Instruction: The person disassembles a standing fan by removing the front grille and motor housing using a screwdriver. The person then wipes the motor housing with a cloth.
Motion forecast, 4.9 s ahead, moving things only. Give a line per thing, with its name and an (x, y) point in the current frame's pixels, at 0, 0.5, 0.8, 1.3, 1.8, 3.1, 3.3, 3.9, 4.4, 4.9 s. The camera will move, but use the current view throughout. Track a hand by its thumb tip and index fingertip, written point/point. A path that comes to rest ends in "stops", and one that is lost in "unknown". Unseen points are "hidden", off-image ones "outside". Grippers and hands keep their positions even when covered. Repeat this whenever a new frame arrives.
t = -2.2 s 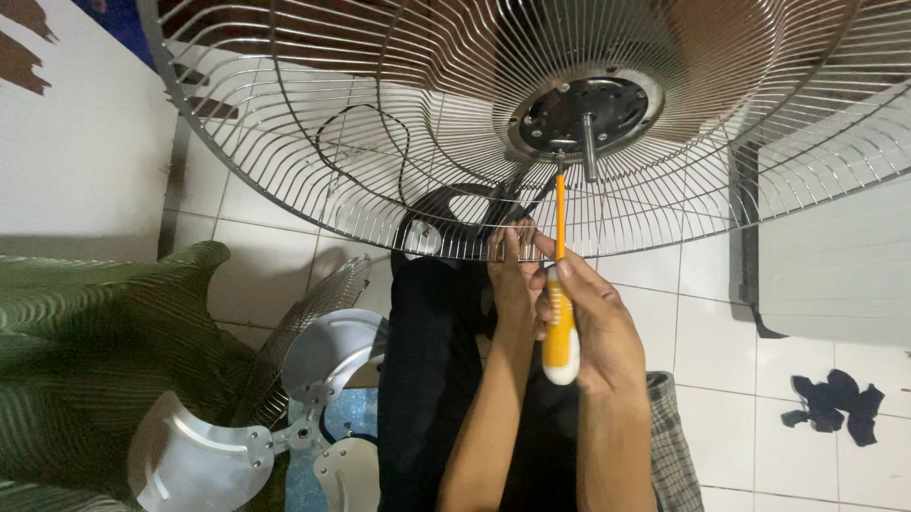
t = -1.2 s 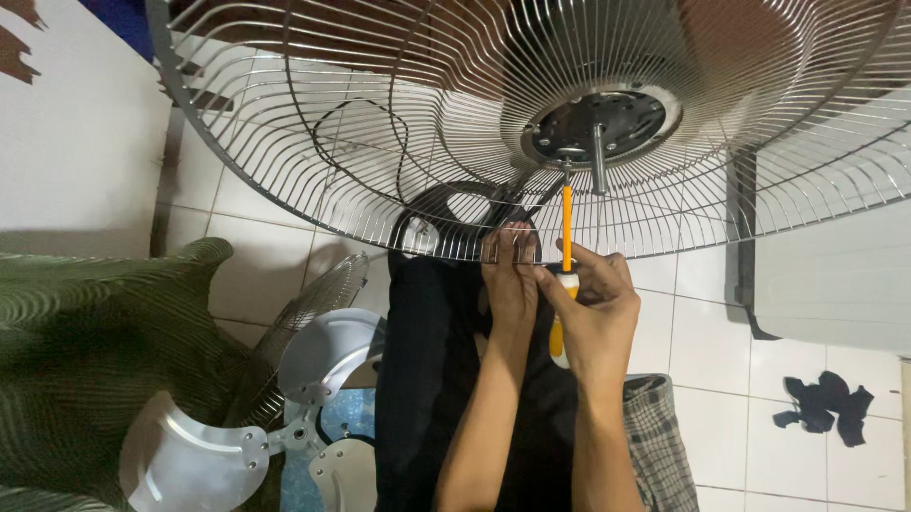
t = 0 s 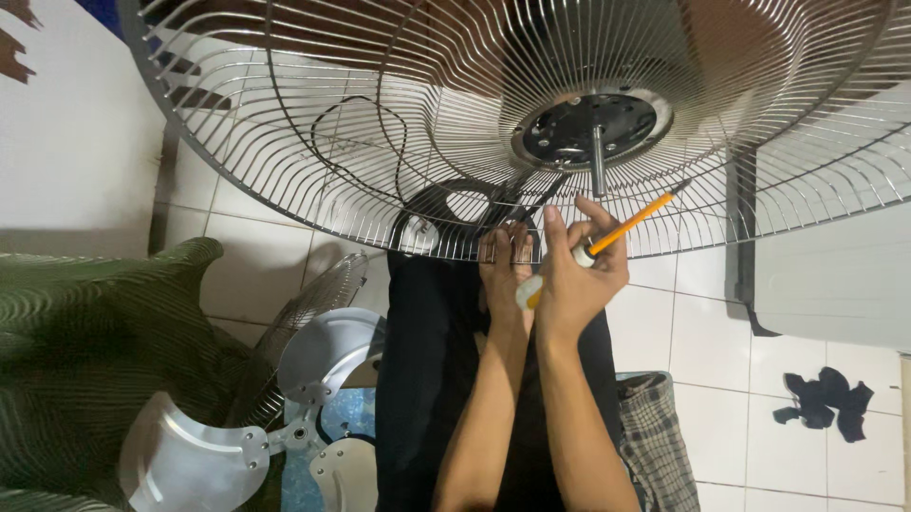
round wire fan grille with center ring: (589, 117) (592, 120) (605, 124) (621, 130) (625, 157) (497, 206) (398, 227) (224, 301) (269, 287) (347, 278)
yellow and white screwdriver: (595, 247) (578, 222) (585, 221) (593, 234) (613, 280) outside outside (361, 410) (363, 404) hidden
left hand: (500, 235)/(502, 231) (496, 235)/(497, 235) (491, 235)/(492, 233) (492, 239)/(493, 236) (487, 249)/(488, 246) (357, 349)/(362, 337) (295, 376)/(303, 362) (185, 443)/(191, 428) (200, 443)/(206, 424) (238, 426)/(238, 412)
right hand: (549, 215)/(575, 204) (552, 181)/(565, 181) (553, 176)/(563, 179) (569, 182)/(588, 183) (578, 229)/(597, 225) (448, 504)/(438, 473) (414, 495)/(402, 478) (372, 462)/(358, 441) (372, 449)/(368, 442) (364, 463)/(366, 453)

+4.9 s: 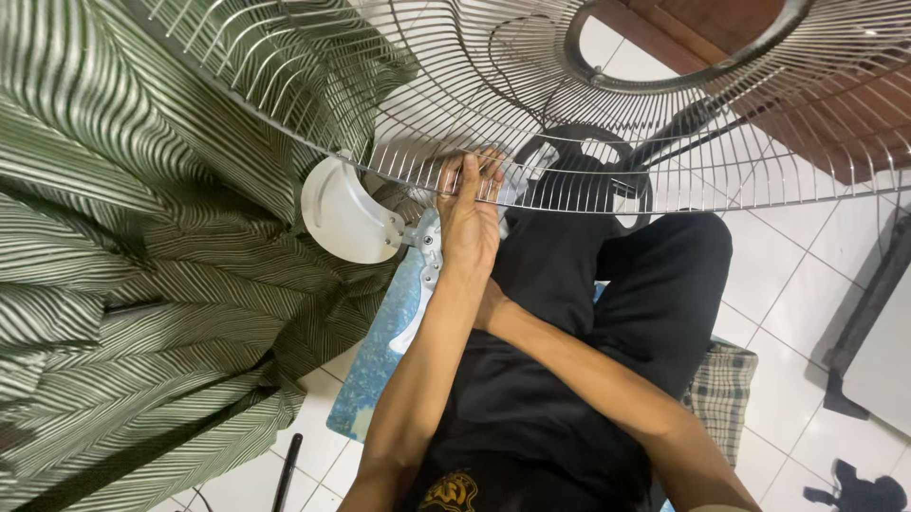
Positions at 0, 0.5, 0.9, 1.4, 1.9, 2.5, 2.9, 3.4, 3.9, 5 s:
round wire fan grille with center ring: (669, 64) (654, 62) (684, 64) (695, 81) (685, 107) (685, 249) (672, 278) (665, 287) (674, 287) (669, 297)
left hand: (470, 160)/(471, 152) (465, 165)/(466, 161) (491, 182)/(493, 177) (516, 212)/(518, 211) (530, 235)/(528, 232) (507, 271)/(500, 260) (571, 288)/(570, 271) (610, 301)/(610, 285) (613, 305)/(606, 293) (616, 306)/(603, 292)
right hand: (448, 304)/(452, 299) (487, 284)/(485, 272) (677, 179)/(644, 160) (685, 137)/(656, 124) (663, 156)/(622, 138) (636, 258)/(626, 254) (622, 281)/(611, 274) (628, 297)/(609, 287) (627, 302)/(617, 291) (625, 311)/(615, 302)

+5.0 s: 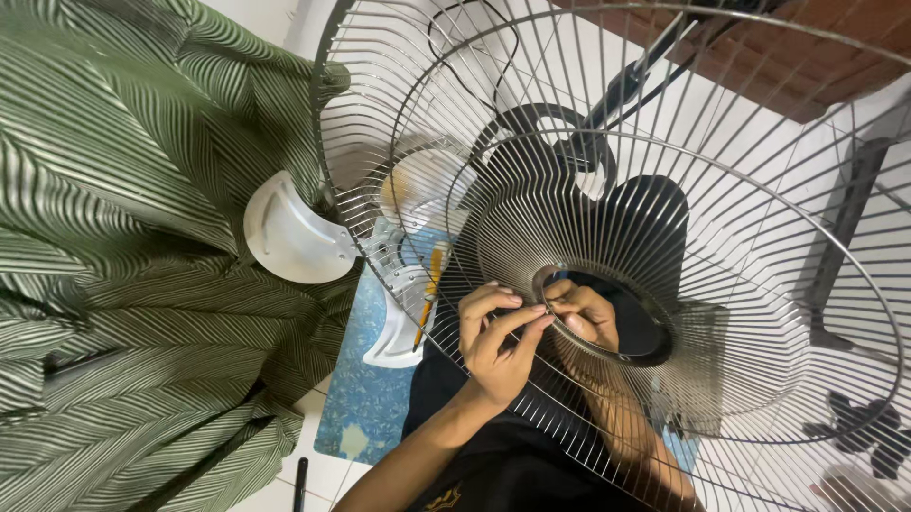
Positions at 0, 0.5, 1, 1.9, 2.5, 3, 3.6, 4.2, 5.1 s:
round wire fan grille with center ring: (608, 296) (605, 297) (597, 290) (573, 278) (576, 281) (574, 285) (559, 249) (442, 151) (420, 19)
left hand: (554, 319)/(538, 309) (556, 322)/(538, 313) (525, 325)/(506, 316) (365, 321)/(361, 314) (368, 322)/(359, 316) (334, 305)/(397, 262) (386, 277)/(420, 270) (328, 264)/(364, 243) (359, 68)/(342, 73)
right hand: (569, 317)/(558, 309) (569, 319)/(552, 310) (567, 307)/(553, 287) (590, 306)/(557, 299) (605, 308)/(562, 316) (584, 307)/(537, 330) (590, 286)/(564, 236) (620, 314)/(699, 214) outside

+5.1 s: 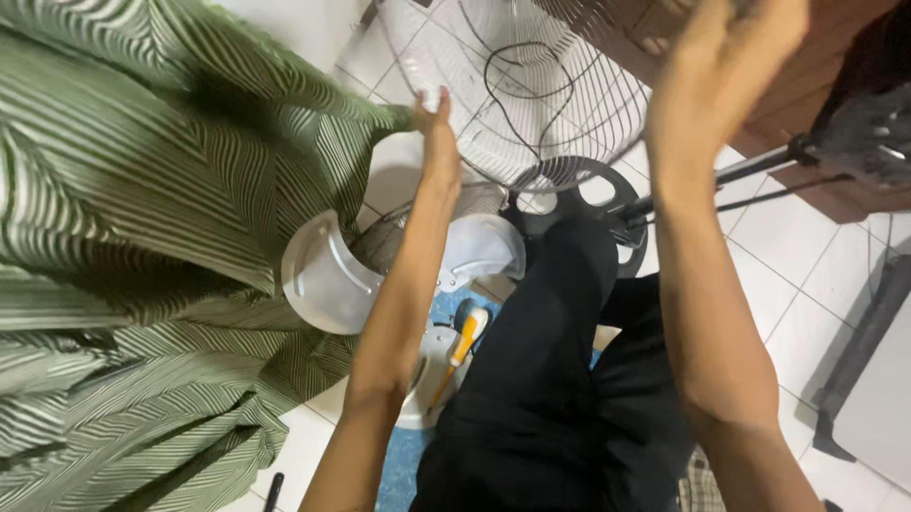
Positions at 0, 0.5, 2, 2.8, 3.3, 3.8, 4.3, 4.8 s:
round wire fan grille with center ring: (527, 71) (537, 46) (540, 131) (555, 144) stops
yellow and white screwdriver: (457, 357) (457, 357) (457, 357) (457, 357) (457, 357) (457, 357) (443, 363) (430, 369)
left hand: (442, 94)/(420, 90) (472, 56)/(477, 55) (493, 168)/(485, 179) (502, 170)/(480, 172) (510, 169)/(488, 166) (605, 203)/(609, 191) (495, 328)/(496, 312) (424, 384)/(416, 362)
right hand: outside (592, 45)/outside (568, 187)/(541, 152) (581, 227)/(561, 189) (566, 233)/(571, 201) (639, 295)/(632, 276) (613, 363)/(608, 338) (450, 359)/(425, 342)

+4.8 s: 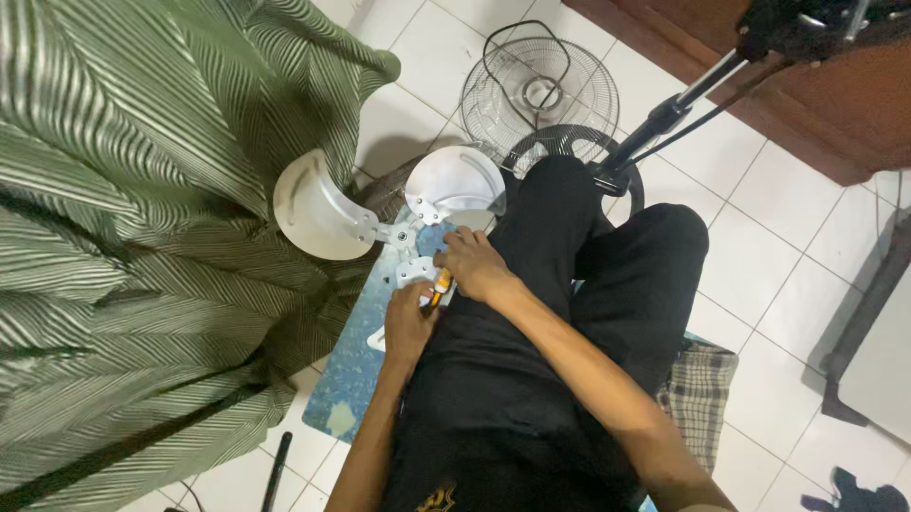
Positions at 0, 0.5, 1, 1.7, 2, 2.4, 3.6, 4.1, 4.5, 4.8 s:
yellow and white screwdriver: (441, 287) (435, 292) (510, 293) (741, 249) (735, 258) (757, 267) (873, 179) (821, 224) outside (906, 168)
black standing fan with motor housing: (818, 26) (818, 26) (818, 26) (845, 42) (841, 50) (828, 60) (862, 44) (818, 65) (825, 44) (823, 42)
left hand: (436, 309)/(429, 286) (420, 309)/(404, 279) (485, 285)/(466, 207) (774, 130)/(764, 70) (775, 136)/(773, 117) (779, 135)/(775, 114) (755, 144)/(759, 134) (759, 148)/(749, 143) (732, 157)/(733, 143) (720, 155)/(725, 147)
right hand: (460, 280)/(437, 264) (456, 280)/(444, 272) (541, 311)/(541, 300) (771, 249)/(781, 229) (763, 254)/(771, 236) (754, 260)/(763, 253) (825, 128)/(845, 140) (815, 178)/(821, 175) (902, 104)/outside (868, 109)/outside

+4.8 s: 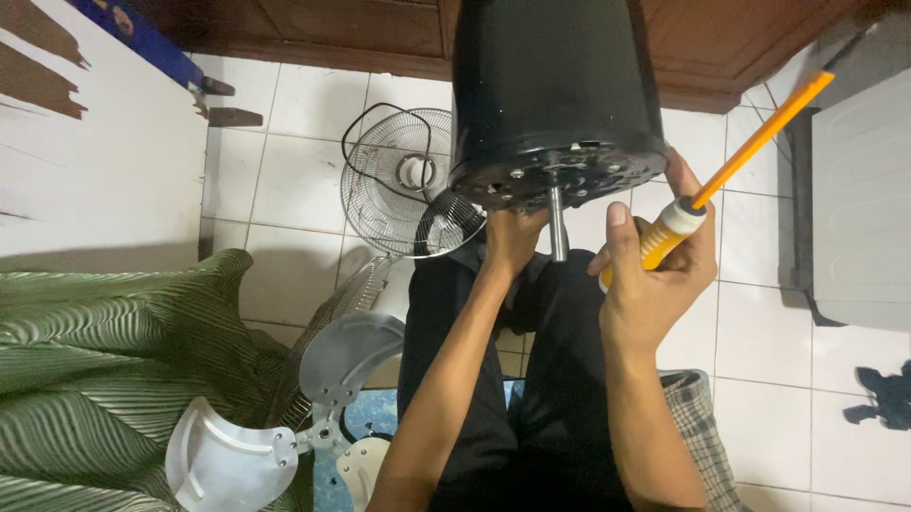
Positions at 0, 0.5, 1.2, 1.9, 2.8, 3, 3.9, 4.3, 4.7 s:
yellow and white screwdriver: (699, 203) (675, 229) (694, 185) (664, 225) (546, 347) (534, 346) (564, 363) (547, 364) (530, 331)
black standing fan with motor housing: (558, 97) (556, 99) (553, 103) (537, 106) (565, 103) (554, 124) stops
left hand: (552, 203)/(552, 194) (539, 214)/(568, 202) (560, 207)/(550, 203) (554, 216)/(539, 211) (526, 240)/(494, 156) (426, 246)/(424, 103) (540, 203)/(509, 39) (533, 199)/(501, 40) (537, 198)/(497, 38)
right hand: (610, 205)/(666, 160) (605, 238)/(649, 193) (623, 189)/(652, 177) (614, 239)/(624, 212) (539, 381)/(542, 340) (531, 383)/(530, 339) (559, 392)/(559, 355) (545, 393)/(541, 357) (525, 362)/(522, 322)

